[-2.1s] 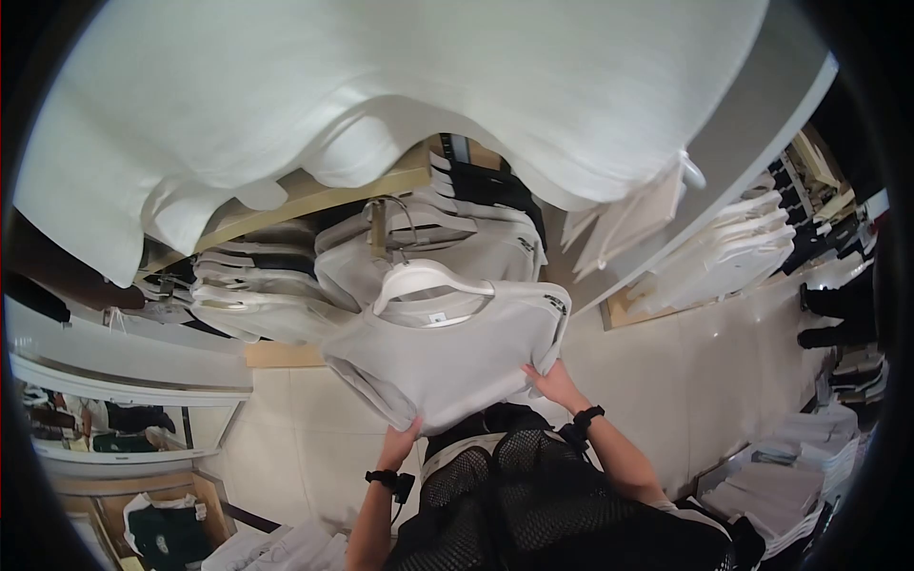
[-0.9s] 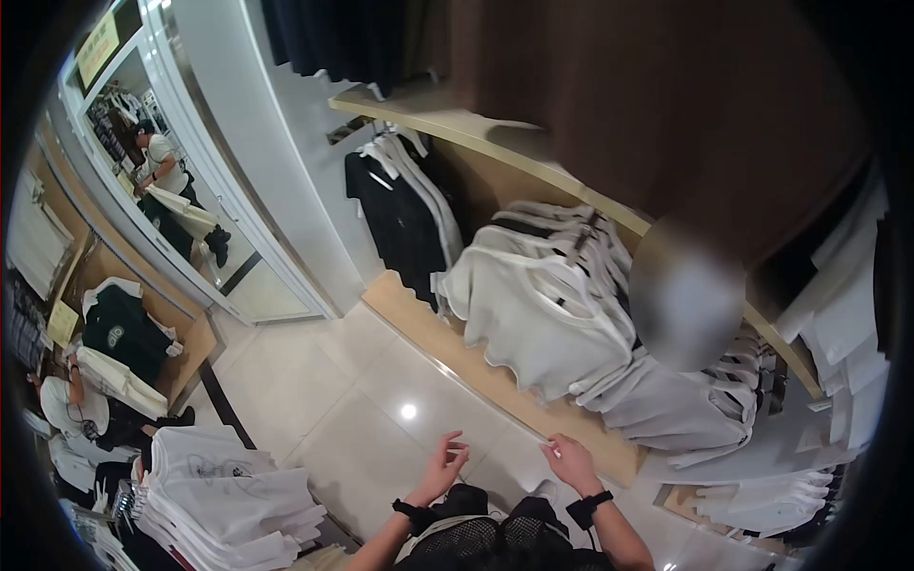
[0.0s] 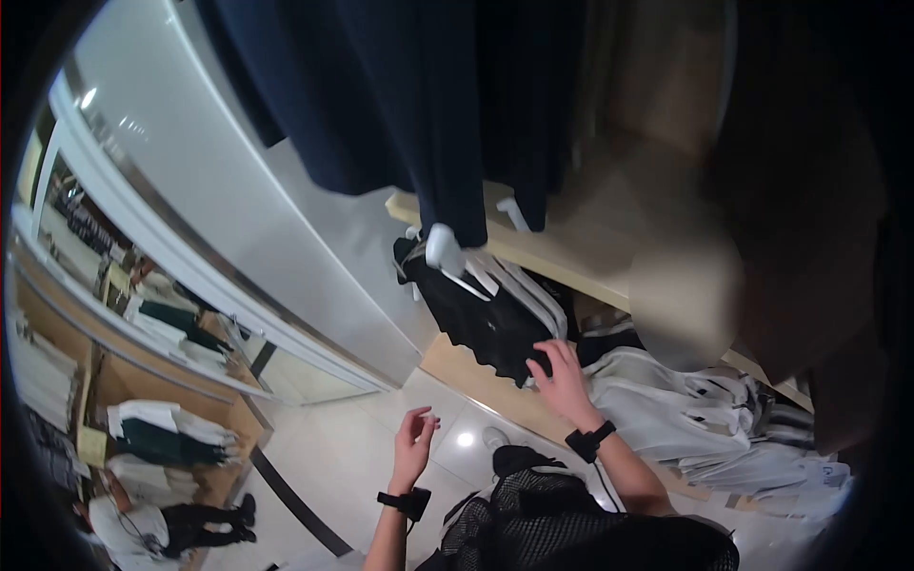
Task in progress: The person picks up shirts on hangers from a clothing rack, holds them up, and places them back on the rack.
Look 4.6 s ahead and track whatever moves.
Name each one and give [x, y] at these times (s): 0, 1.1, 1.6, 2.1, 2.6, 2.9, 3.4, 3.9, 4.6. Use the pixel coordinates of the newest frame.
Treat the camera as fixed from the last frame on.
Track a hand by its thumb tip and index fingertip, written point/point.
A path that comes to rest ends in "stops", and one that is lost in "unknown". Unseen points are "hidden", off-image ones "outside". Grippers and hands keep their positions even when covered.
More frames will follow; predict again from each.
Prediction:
black polo shirt on hanger: [478, 317] [477, 334] [471, 333] [513, 306] [513, 306] [513, 306] [513, 306] hidden hidden
left hand: [433, 415]/[431, 406] [438, 285]/[437, 247] [433, 284]/[432, 258] [448, 310]/[440, 280] [576, 398]/[587, 371] [628, 432]/[647, 406] [718, 455]/[737, 434] [777, 433]/[790, 409] [774, 499]/[786, 474]
right hand: [531, 361]/[537, 345] [512, 334]/[533, 300] [511, 326]/[533, 300] [544, 366]/[575, 337] [648, 461]/[673, 459] [665, 510]/[679, 509] [736, 506]/[738, 505] [806, 465]/[817, 458] [814, 482]/[818, 468]

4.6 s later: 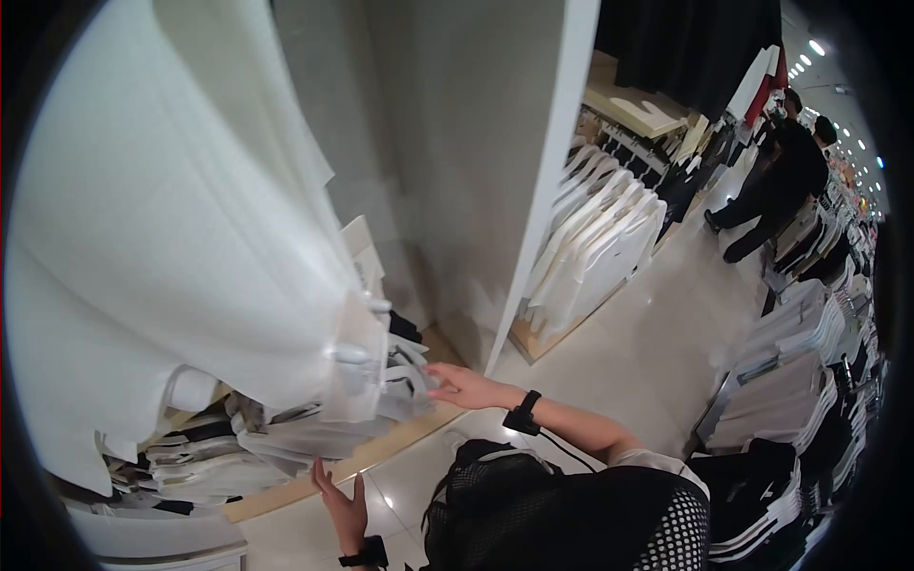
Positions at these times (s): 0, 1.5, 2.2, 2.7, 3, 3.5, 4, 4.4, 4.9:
left hand: [358, 474]/[318, 454] [623, 250]/[608, 229] [620, 261]/[610, 266] [610, 281]/[597, 281] [606, 284]/[597, 281] [581, 366]/[571, 364] [561, 444]/[557, 440] [542, 502]/[537, 492] [364, 527]/[363, 519]
right hand: [429, 388]/[422, 363] [663, 215]/[666, 191] [658, 222]/[660, 210] [652, 221]/[655, 201] [639, 233]/[635, 218] [631, 296]/[630, 254] [490, 376]/[479, 383] [382, 491]/[378, 496] [298, 560]/[293, 557]

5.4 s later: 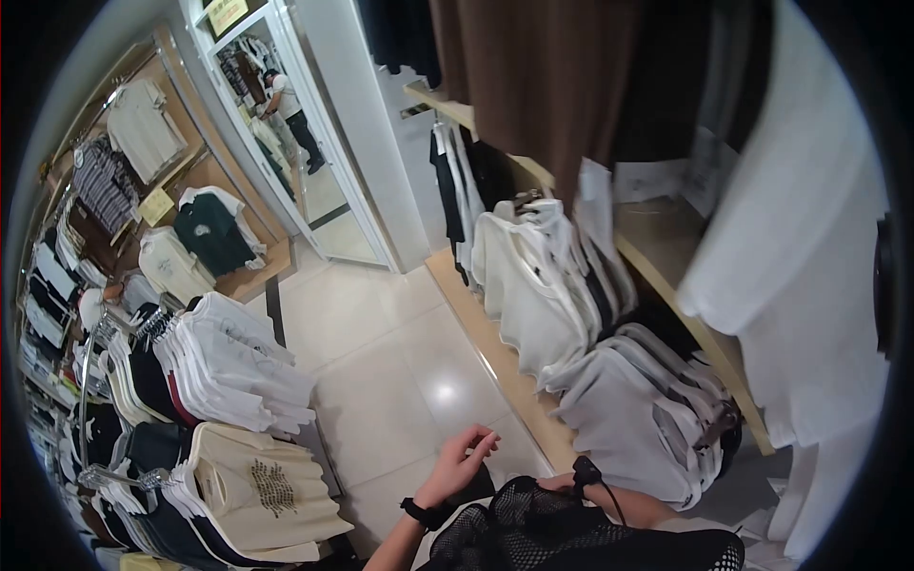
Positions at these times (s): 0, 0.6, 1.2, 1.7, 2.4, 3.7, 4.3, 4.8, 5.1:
black smartphone: hidden hidden [416, 339] [429, 315] [398, 254] [444, 300] [423, 302] [421, 299] [415, 280]
left hand: [493, 434]/[497, 436] [366, 356]/[372, 358] [329, 294]/[335, 296] [328, 259]/[332, 262] [349, 238]/[353, 244] [341, 239]/[344, 245] [329, 253]/[333, 257] stops
right hand: [533, 494]/[531, 496] [478, 420]/[483, 424] [424, 342]/[427, 340] [442, 311]/[439, 310] [408, 238]/[388, 257] [454, 307]/[439, 303] [427, 303]/[408, 303] [422, 304]/[411, 303] [411, 283]/[406, 286]

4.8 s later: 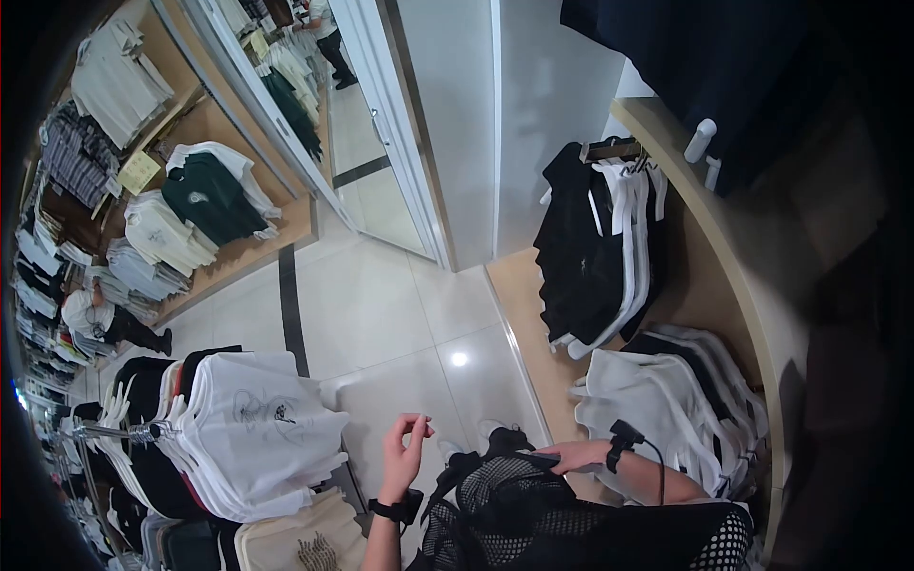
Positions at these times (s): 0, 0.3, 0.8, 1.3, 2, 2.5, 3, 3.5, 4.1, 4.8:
left hand: [422, 411]/[427, 415] [414, 418]/[420, 420] [408, 423]/[413, 424] [406, 424]/[412, 426] [480, 410]/[484, 412] [562, 478]/[605, 464] [562, 563]/[601, 568] outside outside outside
right hand: [544, 472]/[523, 453] [542, 458]/[526, 442] [558, 481]/[536, 467] [510, 455]/[510, 455] [544, 405]/[551, 403] [549, 397]/[560, 386] [560, 467]/[575, 461] [581, 528]/[593, 522] [625, 547]/[633, 540] [648, 522]/[641, 522]

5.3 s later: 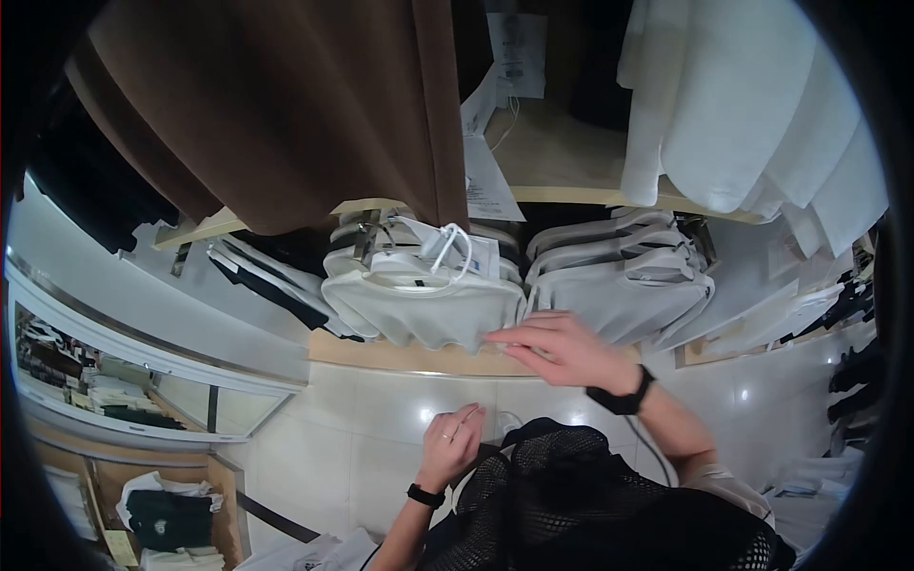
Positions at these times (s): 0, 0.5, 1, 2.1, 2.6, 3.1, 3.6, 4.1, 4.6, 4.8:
left hand: [479, 421]/[484, 410] [470, 421]/[474, 408] [461, 426]/[463, 411] [431, 424]/[430, 408] [371, 440]/[364, 426] [291, 460]/[281, 447] [252, 406]/[243, 399] [199, 295]/[196, 289] [214, 269]/[208, 257] [208, 268]/[202, 260]
right hand: [511, 346]/[492, 333] [615, 477]/[683, 497] [631, 463]/[663, 475] [483, 407]/[515, 333] [305, 432]/[349, 372] [189, 451]/[194, 415] [221, 333]/[221, 325] [244, 273]/[245, 272] [246, 292]/[250, 278] [242, 286]/[245, 271]

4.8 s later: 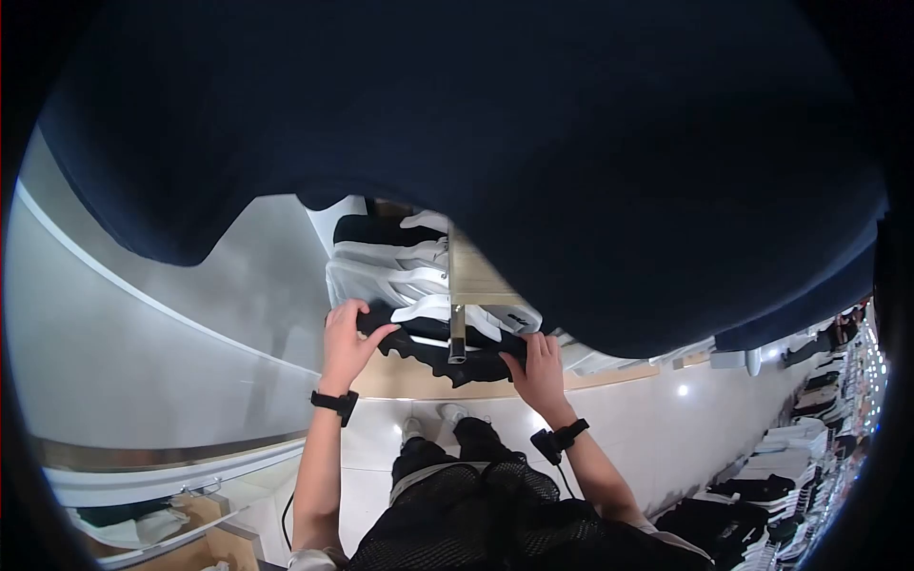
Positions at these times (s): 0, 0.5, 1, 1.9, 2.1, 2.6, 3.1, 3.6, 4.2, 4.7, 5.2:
black polo shirt on hanger: [446, 354] [446, 360] [450, 360] [528, 361] stops
cream sweatshirt on hanger: [602, 343] [602, 343] [602, 343] [602, 343] [602, 343] [602, 343] [648, 352] [660, 359] [681, 355] [699, 368] [707, 360]
left hand: [390, 323]/[368, 308] [380, 326]/[370, 316] [395, 333]/[381, 321] [664, 423]/[664, 414] [683, 408]/[683, 396] [697, 320]/[693, 305] [694, 341]/[690, 326] [691, 352]/[689, 345] [699, 348]/[686, 347] [697, 357]/[689, 350] [674, 326]/[676, 307]
right hand: [507, 352]/[520, 332] [525, 344]/[532, 338] [520, 351]/[530, 335] [690, 441]/[694, 436] [706, 422]/[707, 419] [736, 331]/[736, 326] [715, 336]/[716, 323] [718, 336]/[719, 326] [717, 339]/[717, 333] [717, 350]/[716, 347] [723, 333]/[723, 314]

